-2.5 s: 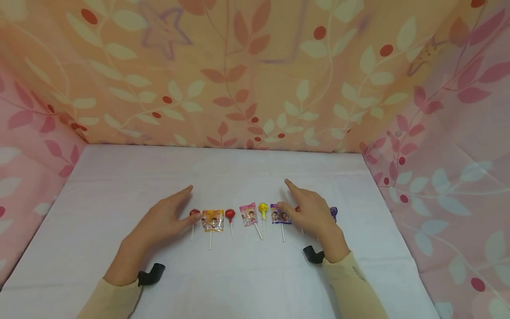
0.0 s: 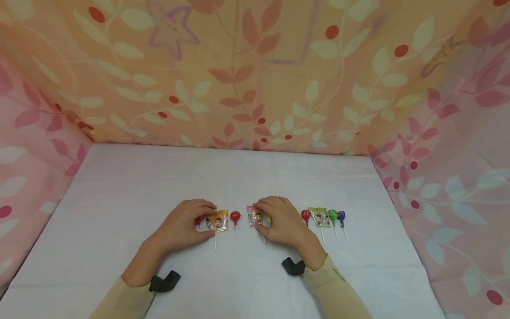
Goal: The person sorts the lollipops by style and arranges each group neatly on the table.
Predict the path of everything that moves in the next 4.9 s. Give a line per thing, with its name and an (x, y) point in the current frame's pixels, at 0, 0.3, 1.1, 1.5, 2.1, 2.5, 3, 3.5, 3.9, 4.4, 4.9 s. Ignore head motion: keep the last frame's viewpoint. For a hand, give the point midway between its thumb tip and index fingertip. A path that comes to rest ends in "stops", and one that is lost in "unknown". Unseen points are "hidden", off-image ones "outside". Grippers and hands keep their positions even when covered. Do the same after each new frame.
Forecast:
flat lollipop in orange wrapper: (217, 222) (217, 220) (214, 209) (212, 202) (215, 195) (217, 191) stops
left hand: (214, 225) (215, 224) (212, 212) (211, 205) (213, 197) stops

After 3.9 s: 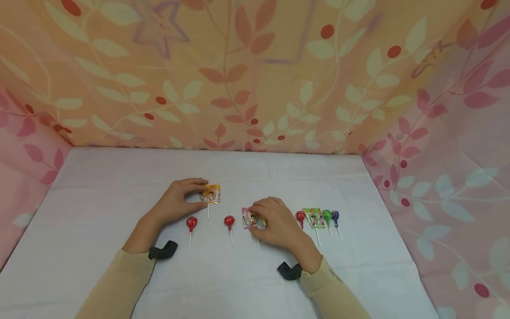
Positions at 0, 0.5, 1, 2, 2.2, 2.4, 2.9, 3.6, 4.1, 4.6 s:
flat lollipop in pink wrapper: (251, 218) (251, 216) (248, 213) (235, 198) (234, 196) (231, 195) (228, 194) stops
right hand: (247, 221) (247, 219) (244, 215) (231, 200) (229, 198) (227, 196) (223, 195) stops

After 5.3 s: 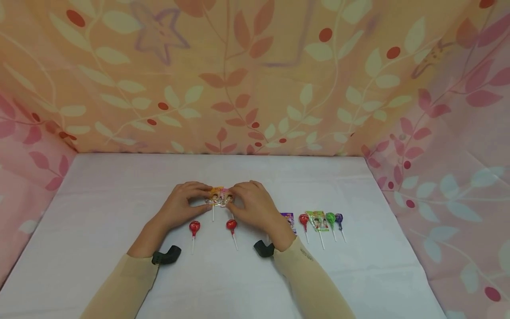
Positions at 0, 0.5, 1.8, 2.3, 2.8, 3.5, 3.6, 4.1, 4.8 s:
right hand: (226, 200) (232, 202) (259, 212) (272, 216) (280, 222) stops

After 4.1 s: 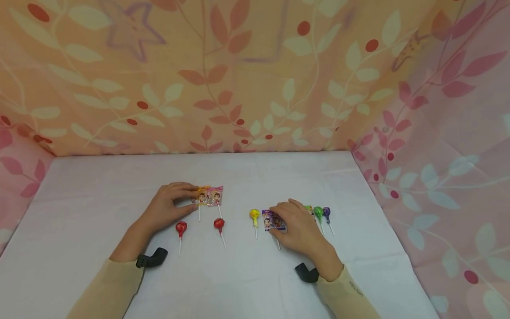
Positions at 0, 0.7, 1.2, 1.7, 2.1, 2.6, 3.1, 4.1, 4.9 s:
flat lollipop in purple wrapper: (274, 221) (274, 221) (274, 221) (274, 221) (274, 221) (274, 220) (274, 219) (274, 214) (271, 210)
right hand: (269, 221) (269, 222) (268, 222) (268, 222) (268, 223) (268, 222) (268, 221) (268, 214) (265, 210)

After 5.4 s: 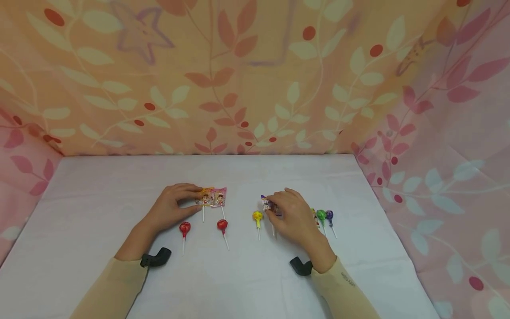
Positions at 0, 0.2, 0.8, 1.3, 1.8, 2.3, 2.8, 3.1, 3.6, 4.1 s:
flat lollipop in purple wrapper: (271, 205) (268, 203) (265, 198) (255, 194) (249, 192) (243, 191) (236, 191) (233, 190) (229, 191) (229, 192)
right hand: (265, 206) (263, 204) (260, 200) (250, 195) (243, 194) (236, 192) (230, 191) (228, 191) stops

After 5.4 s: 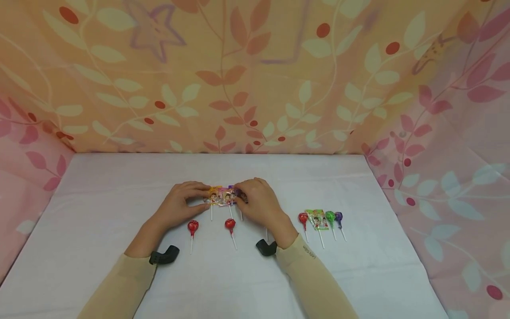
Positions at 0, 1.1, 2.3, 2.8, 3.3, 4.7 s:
right hand: (233, 194) (243, 199) (261, 206) (269, 208) (277, 206) (310, 213)

